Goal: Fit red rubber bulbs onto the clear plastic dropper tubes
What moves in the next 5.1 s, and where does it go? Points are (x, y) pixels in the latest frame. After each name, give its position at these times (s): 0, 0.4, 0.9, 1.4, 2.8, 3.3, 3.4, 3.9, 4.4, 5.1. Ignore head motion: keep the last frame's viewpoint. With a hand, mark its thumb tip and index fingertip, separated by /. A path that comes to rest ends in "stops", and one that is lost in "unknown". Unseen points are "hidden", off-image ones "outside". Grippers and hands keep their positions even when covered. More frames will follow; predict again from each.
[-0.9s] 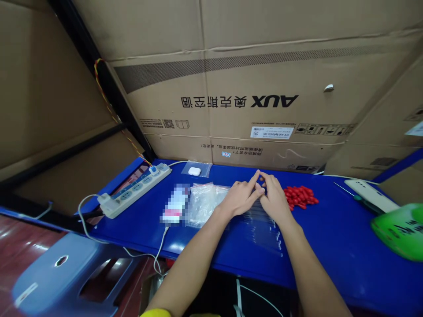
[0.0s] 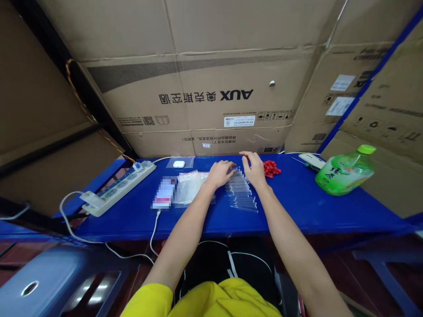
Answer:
left hand: (236, 170)/(237, 166) (235, 172)/(233, 173) (232, 165)/(233, 166) (233, 160)/(233, 161) (235, 158)/(237, 162) (236, 160)/(238, 163) stops
right hand: (245, 157)/(239, 154) (249, 156)/(243, 153) (278, 151)/(271, 147) (273, 156)/(274, 160) (241, 157)/(241, 154) (240, 159)/(240, 156) (240, 159)/(240, 157) (238, 161)/(239, 158) stops

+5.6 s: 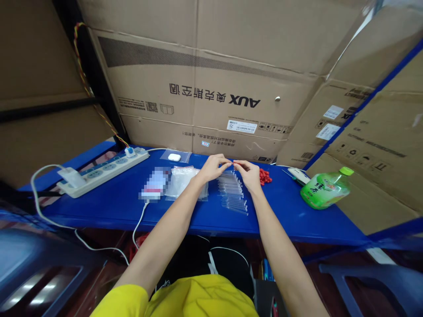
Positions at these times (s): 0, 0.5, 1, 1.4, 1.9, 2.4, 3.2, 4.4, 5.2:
clear plastic dropper tube: (227, 164) (228, 164) (228, 166) (225, 167) (228, 164) (229, 164) (229, 164) (232, 169) (254, 191)
red rubber bulb: (235, 164) (236, 164) (234, 167) (232, 167) (234, 164) (236, 163) (236, 164) (240, 169) (266, 194)
left hand: (233, 164)/(233, 166) (230, 163)/(229, 167) (230, 165)/(231, 168) (230, 166)/(231, 170) (232, 163)/(231, 168) (232, 164)/(230, 166) (232, 164)/(231, 167) (233, 169)/(231, 172) (232, 177)/(233, 177)
right hand: (235, 165)/(234, 162) (237, 163)/(236, 160) (235, 166)/(234, 164) (232, 168)/(231, 165) (235, 162)/(235, 161) (238, 163)/(236, 159) (238, 163)/(237, 160) (242, 166)/(240, 164) (264, 196)/(262, 195)

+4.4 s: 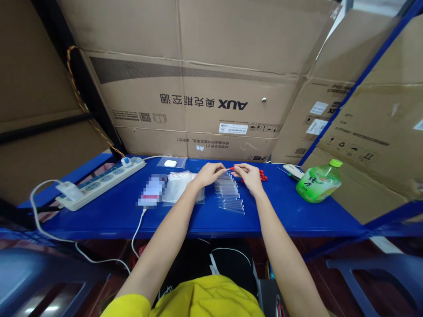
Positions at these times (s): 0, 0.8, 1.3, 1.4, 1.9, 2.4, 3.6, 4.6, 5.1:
clear plastic dropper tube: (225, 170) (249, 190) (247, 187) (247, 188) (245, 206) (233, 207) (226, 201) (226, 201) hidden
red rubber bulb: (233, 169) (260, 192) (258, 191) (259, 190) (256, 207) (243, 208) (237, 202) (237, 202) hidden
clear plastic dropper tube: hidden hidden hidden hidden hidden hidden (228, 197) (221, 196) (219, 196)
red rubber bulb: hidden hidden hidden hidden hidden hidden (261, 172) (267, 170) (231, 186)
left hand: (227, 170)/(226, 173) (227, 178)/(228, 178) (234, 212)/(234, 210) (232, 211)/(231, 209) (228, 204)/(227, 202) (224, 202)/(224, 204) (226, 198)/(229, 203) (223, 196)/(222, 197) (224, 193)/(221, 194)
right hand: (235, 167)/(234, 165) (260, 194)/(258, 193) (257, 191)/(255, 191) (259, 189)/(257, 190) (257, 206)/(255, 206) (244, 209)/(242, 210) (261, 172)/(260, 171) (263, 168)/(262, 169) (231, 190)/(233, 186)

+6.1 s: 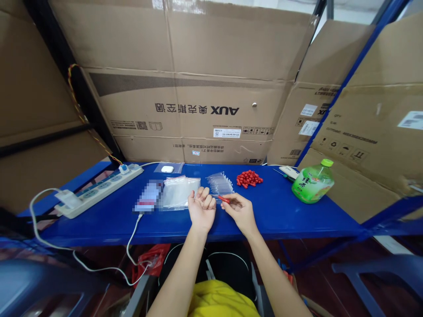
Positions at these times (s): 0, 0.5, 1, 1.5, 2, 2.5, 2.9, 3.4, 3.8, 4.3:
left hand: (196, 188)/(198, 198) (200, 187)/(203, 198) (201, 186)/(204, 197) (206, 184)/(206, 197) (203, 184)/(203, 197) (204, 184)/(205, 197) (197, 186)/(200, 198) (199, 186)/(202, 198) (203, 186)/(205, 199) (202, 188)/(207, 197)

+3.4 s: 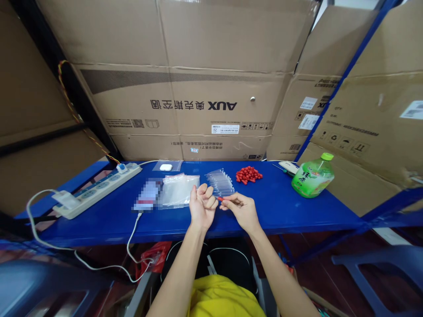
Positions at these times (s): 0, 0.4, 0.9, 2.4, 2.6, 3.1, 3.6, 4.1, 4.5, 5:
red rubber bulb: (221, 199) (221, 199) (224, 197) (231, 198) (230, 199) (230, 199) (230, 199) hidden hidden hidden
clear plastic dropper tube: hidden hidden hidden hidden (222, 194) (217, 193) (215, 195) (211, 195) (214, 195) (216, 194)
red rubber bulb: hidden hidden hidden hidden hidden (256, 168) (231, 190) (226, 192) stops
left hand: (198, 183)/(201, 196) (201, 184)/(204, 196) (201, 185)/(206, 194) (210, 202)/(209, 205) (214, 203)/(213, 207) (219, 188)/(215, 195) (212, 183)/(220, 191) (197, 184)/(202, 194) (199, 184)/(202, 194) (201, 182)/(205, 193)
right hand: (223, 202)/(224, 201) (222, 202)/(222, 200) (224, 200)/(225, 195) (231, 200)/(233, 196) (251, 174)/(252, 175) (255, 167)/(255, 167) (226, 191)/(234, 193) (224, 194)/(226, 193) stops

